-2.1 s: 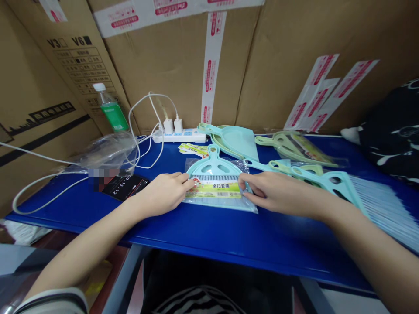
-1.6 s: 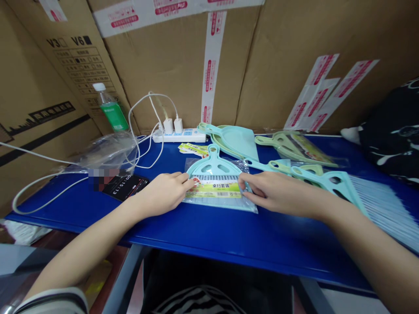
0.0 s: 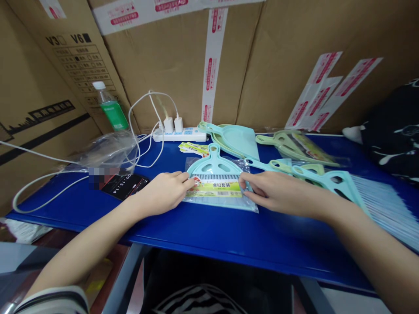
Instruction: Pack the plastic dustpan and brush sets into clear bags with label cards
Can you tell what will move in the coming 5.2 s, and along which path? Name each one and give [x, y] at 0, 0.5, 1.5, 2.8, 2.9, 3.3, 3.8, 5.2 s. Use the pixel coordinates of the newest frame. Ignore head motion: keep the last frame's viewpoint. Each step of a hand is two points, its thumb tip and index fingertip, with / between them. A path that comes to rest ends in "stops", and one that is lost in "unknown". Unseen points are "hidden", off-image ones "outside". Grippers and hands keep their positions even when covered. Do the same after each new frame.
left hand: [184, 188]/[189, 187] [185, 188]/[189, 187] [184, 188]/[188, 188] [185, 189]/[191, 187] [185, 189]/[191, 186] [186, 189]/[191, 187] [186, 190]/[190, 188] [193, 200]/[205, 199]
right hand: [245, 190]/[247, 195] [245, 190]/[247, 195] [246, 190]/[247, 195] [244, 187]/[241, 192] [237, 193]/[226, 197] [234, 200]/[220, 198] [241, 190]/[227, 180] unknown

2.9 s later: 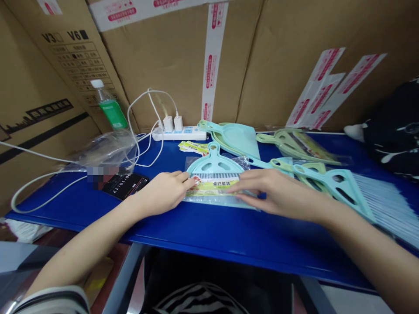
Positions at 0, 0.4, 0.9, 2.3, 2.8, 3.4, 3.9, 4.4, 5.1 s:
bagged blue dustpan and brush set: [217, 180] [216, 180] [216, 179] hidden hidden [297, 141] stops
left hand: [185, 188]/[191, 186] [186, 188]/[191, 186] [186, 189]/[190, 187] [193, 200]/[205, 198] stops
right hand: [238, 193]/[226, 196] [235, 199]/[221, 198] [241, 189]/[227, 179] unknown

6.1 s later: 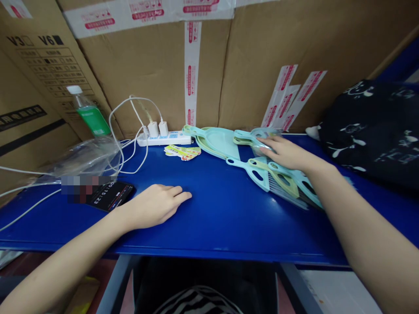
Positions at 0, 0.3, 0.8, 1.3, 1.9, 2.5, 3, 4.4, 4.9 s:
light blue dustpan: [219, 140] [219, 140] [219, 140] [219, 140] [219, 140] [221, 141] [211, 148] [212, 204] [214, 200]
light blue hand brush: [311, 188] [311, 188] [311, 188] [311, 188] [315, 188] [298, 186] [283, 183] [219, 206] [215, 207]
left hand: [177, 203]/[189, 199] [176, 200]/[186, 194] [176, 189]/[186, 183] [186, 170]/[192, 158] [196, 165]/[207, 154] [212, 150]/[215, 153] [202, 160]/[204, 163] [183, 180]/[176, 188] [185, 177]/[182, 190]
right hand: [256, 148]/[254, 140] [255, 148]/[256, 132] [270, 162]/[259, 150] [267, 171]/[264, 165] [267, 169]/[267, 170] [256, 169]/[249, 164] [243, 163]/[236, 161] [196, 200]/[181, 190] [188, 204]/[177, 187]

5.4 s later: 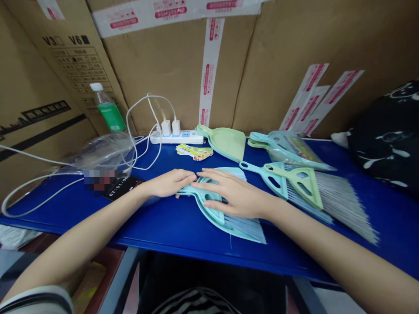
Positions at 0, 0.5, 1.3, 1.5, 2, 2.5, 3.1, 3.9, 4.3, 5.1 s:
left hand: [200, 178]/[190, 190] [198, 180]/[192, 191] [200, 187]/[196, 193] [200, 187]/[195, 193] [203, 188]/[199, 193] [201, 187]/[198, 193] [202, 188]/[199, 193] [200, 190]/[197, 192] [200, 190]/[194, 193] [200, 190]/[193, 193]
right hand: [202, 205]/[190, 187] [203, 199]/[195, 187] [200, 200]/[194, 186] [200, 200]/[194, 185] [201, 199]/[195, 185] [201, 198]/[194, 185] [201, 198]/[195, 185] [205, 196]/[196, 183] stops

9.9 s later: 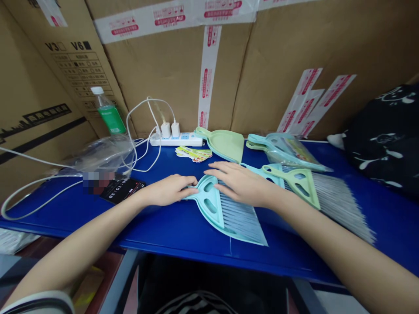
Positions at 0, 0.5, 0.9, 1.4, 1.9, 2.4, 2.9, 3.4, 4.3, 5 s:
yellow-green label card: [195, 154] [195, 154] [195, 154] [191, 154] [215, 156] [232, 187] [239, 200] [240, 204] stops
right hand: [213, 185]/[203, 176] [237, 165]/[220, 163] [229, 164]/[217, 161] [199, 160]/[200, 163] [224, 159]/[224, 164] [232, 208]/[236, 215] [237, 207]/[228, 186] [240, 213]/[231, 187] [238, 204]/[229, 182] [238, 198]/[228, 181]

